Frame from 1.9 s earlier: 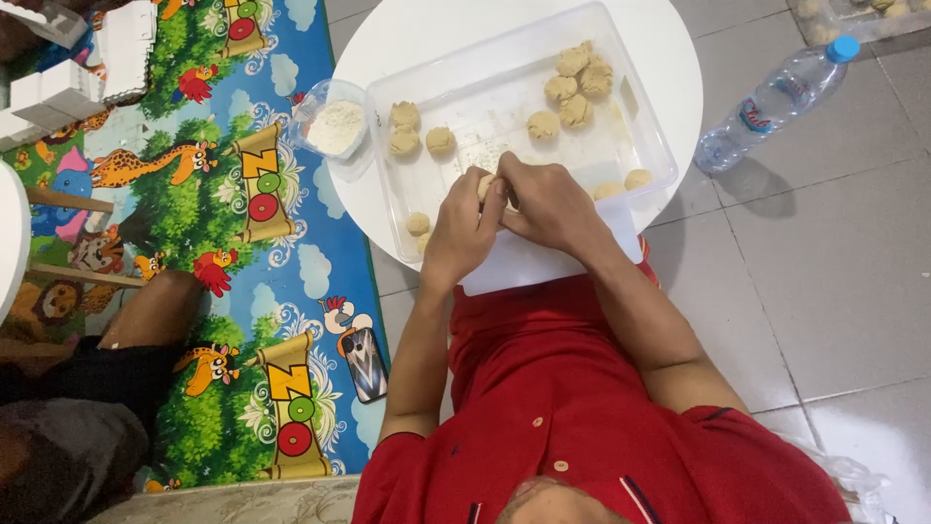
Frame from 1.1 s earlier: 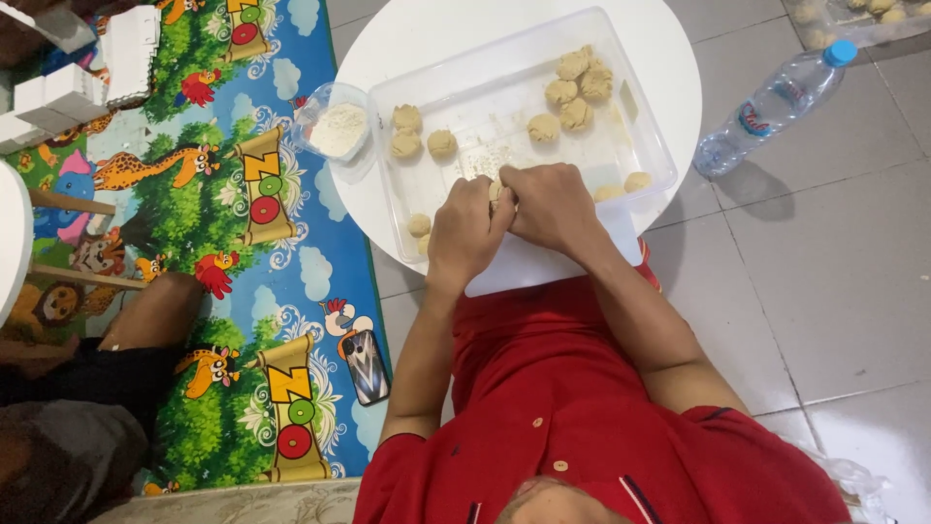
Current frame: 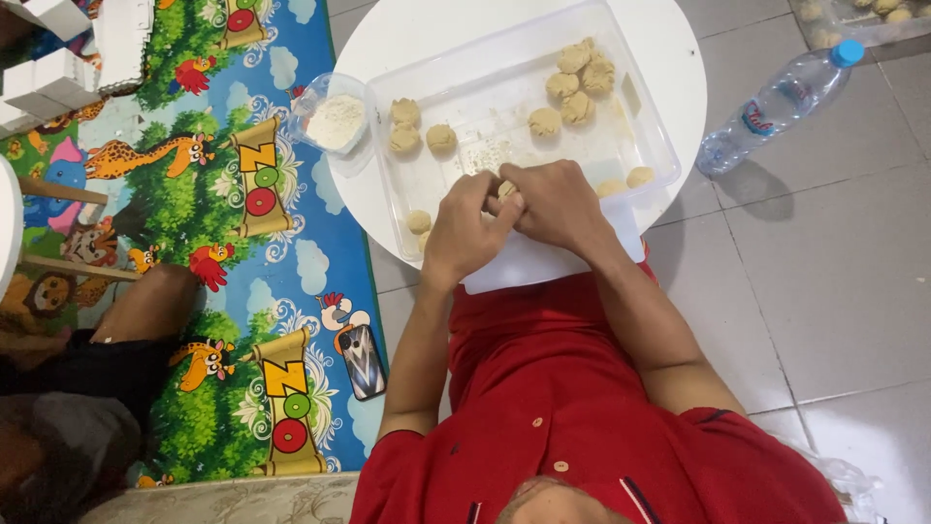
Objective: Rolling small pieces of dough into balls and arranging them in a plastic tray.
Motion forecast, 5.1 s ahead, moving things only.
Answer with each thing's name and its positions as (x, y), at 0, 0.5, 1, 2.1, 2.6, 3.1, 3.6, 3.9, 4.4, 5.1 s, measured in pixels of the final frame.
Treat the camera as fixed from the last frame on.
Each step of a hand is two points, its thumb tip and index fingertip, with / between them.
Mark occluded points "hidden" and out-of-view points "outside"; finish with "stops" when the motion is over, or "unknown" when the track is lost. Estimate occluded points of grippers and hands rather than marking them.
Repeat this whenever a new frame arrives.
small pale dough ball: (506, 191) (494, 191) (481, 190) (488, 184) (484, 185) (483, 188) (488, 186) (492, 184) hidden hidden
left hand: (523, 198)/(500, 204) (475, 181)/(490, 167) (499, 180)/(490, 180) (504, 191)/(481, 145) (504, 185)/(490, 202) (504, 186)/(495, 201) (507, 186)/(492, 202) (510, 187)/(491, 203) (512, 181)/(498, 195) (463, 171)/(490, 185)
right hand: (506, 198)/(522, 201) (502, 169)/(536, 209) (493, 193)/(481, 165) (490, 198)/(484, 171) (484, 198)/(483, 164) (484, 200)/(483, 177) (488, 197)/(486, 173) (499, 191)/(494, 173) (510, 166)/(503, 169) (496, 172)/(520, 195)

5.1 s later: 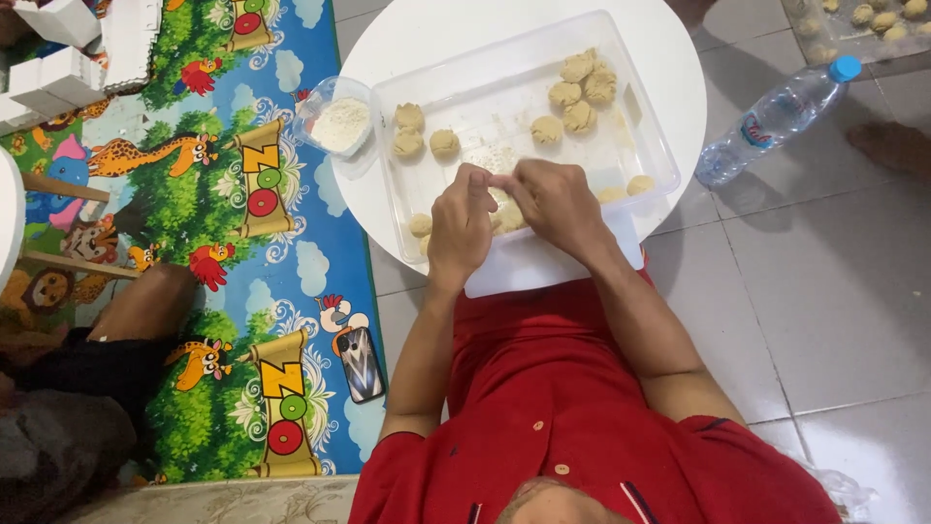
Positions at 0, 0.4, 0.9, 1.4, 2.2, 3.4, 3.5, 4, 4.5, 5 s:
left hand: (471, 171)/(495, 186) (485, 170)/(498, 201) (495, 172)/(502, 210) (499, 176)/(495, 164) (512, 172)/(505, 158) (495, 173)/(496, 163) (504, 180)/(501, 169) (490, 176)/(513, 194) (485, 167)/(492, 165) (478, 168)/(491, 165)
right hand: (502, 173)/(525, 196) (504, 177)/(499, 178) (506, 170)/(528, 205) (496, 197)/(488, 159) (501, 184)/(502, 165) (489, 207)/(483, 149) (494, 198)/(486, 154) (500, 190)/(487, 175) (505, 170)/(539, 217) (536, 154)/(551, 210)

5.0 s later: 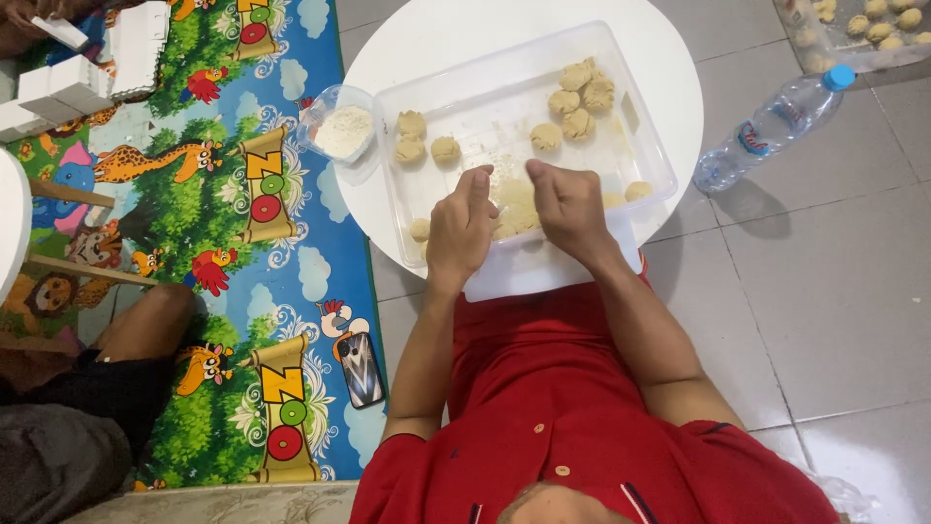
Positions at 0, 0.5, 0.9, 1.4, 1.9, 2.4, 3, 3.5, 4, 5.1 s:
right hand: (534, 160)/(550, 214) (530, 161)/(541, 215) (509, 170)/(531, 207) (516, 174)/(514, 160) (501, 184)/(533, 206) (501, 173)/(519, 181) (519, 162)/(525, 193) (529, 167)/(552, 218) stops

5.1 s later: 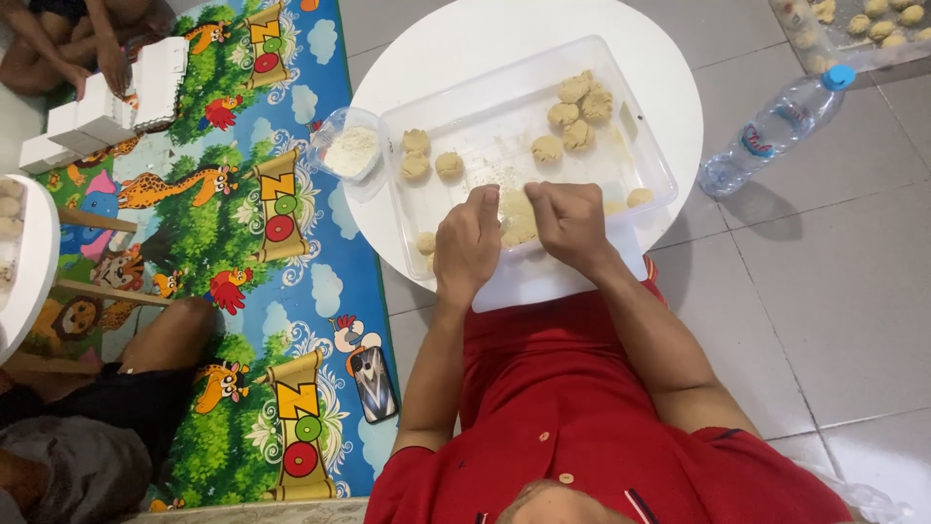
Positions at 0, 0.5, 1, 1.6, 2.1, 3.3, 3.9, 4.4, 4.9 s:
left hand: (486, 189)/(496, 194) (485, 188)/(496, 191) (484, 185)/(499, 188) (505, 208)/(495, 227) (505, 216)/(492, 227) (510, 221)/(496, 218) (501, 212)/(495, 221) (502, 219)/(497, 223) (506, 209)/(495, 223)
right hand: (527, 179)/(549, 228) (520, 178)/(513, 189) (513, 213)/(502, 189) (501, 221)/(502, 202) (499, 231)/(505, 210) (510, 220)/(511, 213) (498, 232)/(497, 203) (501, 224)/(501, 214) (496, 223)/(502, 207)

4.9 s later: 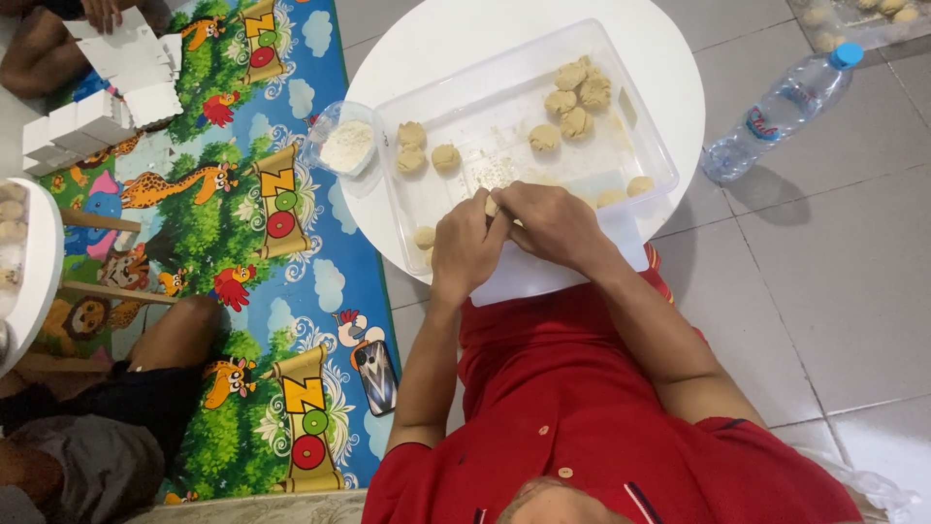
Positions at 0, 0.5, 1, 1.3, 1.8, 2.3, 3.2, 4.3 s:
left hand: (506, 203)/(495, 217) (503, 202)/(491, 229) (504, 206)/(491, 238) (503, 210)/(491, 230) (516, 219)/(495, 228) (510, 203)/(493, 216) (498, 188)/(495, 185) (502, 188)/(495, 188)
right hand: (496, 217)/(502, 202) (501, 221)/(489, 198) (495, 230)/(484, 212) (501, 214)/(497, 202) (497, 223)/(507, 209) (501, 211)/(510, 202) (575, 120)/(562, 197) (537, 136)/(522, 151)

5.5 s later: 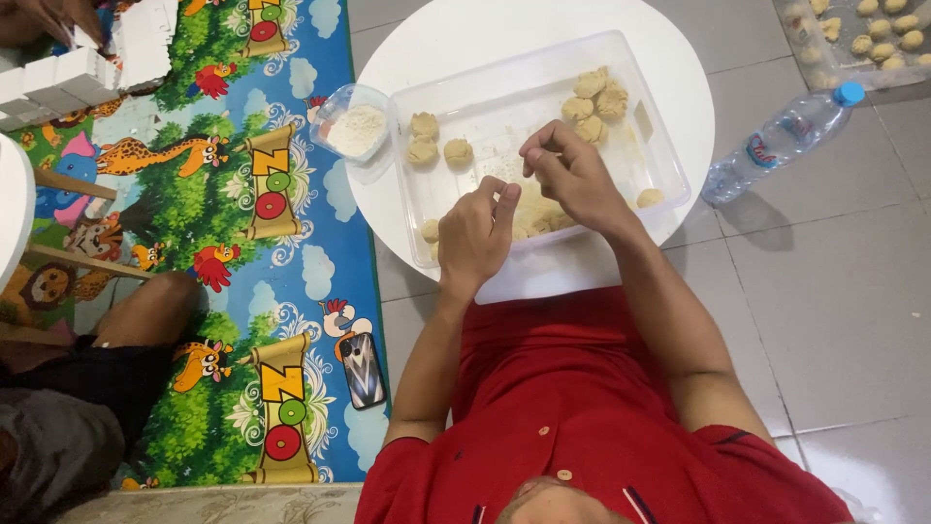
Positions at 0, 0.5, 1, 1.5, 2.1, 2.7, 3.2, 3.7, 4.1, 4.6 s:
left hand: (513, 184)/(507, 193) (513, 185)/(507, 195) (515, 184)/(508, 195) (513, 182)/(507, 195) (513, 184)/(507, 195) (503, 180)/(506, 191) (417, 144)/(436, 88) (458, 141)/(517, 106) (456, 126)/(482, 103) (443, 127)/(474, 77)
right hand: (538, 153)/(525, 153) (558, 137)/(557, 203) (549, 127)/(548, 116) (604, 112)/(584, 141) (560, 112)/(558, 125) (571, 114)/(568, 183) (484, 191)/(439, 133) (526, 163)/(465, 73) (464, 122)/(431, 78) (509, 171)/(509, 132)

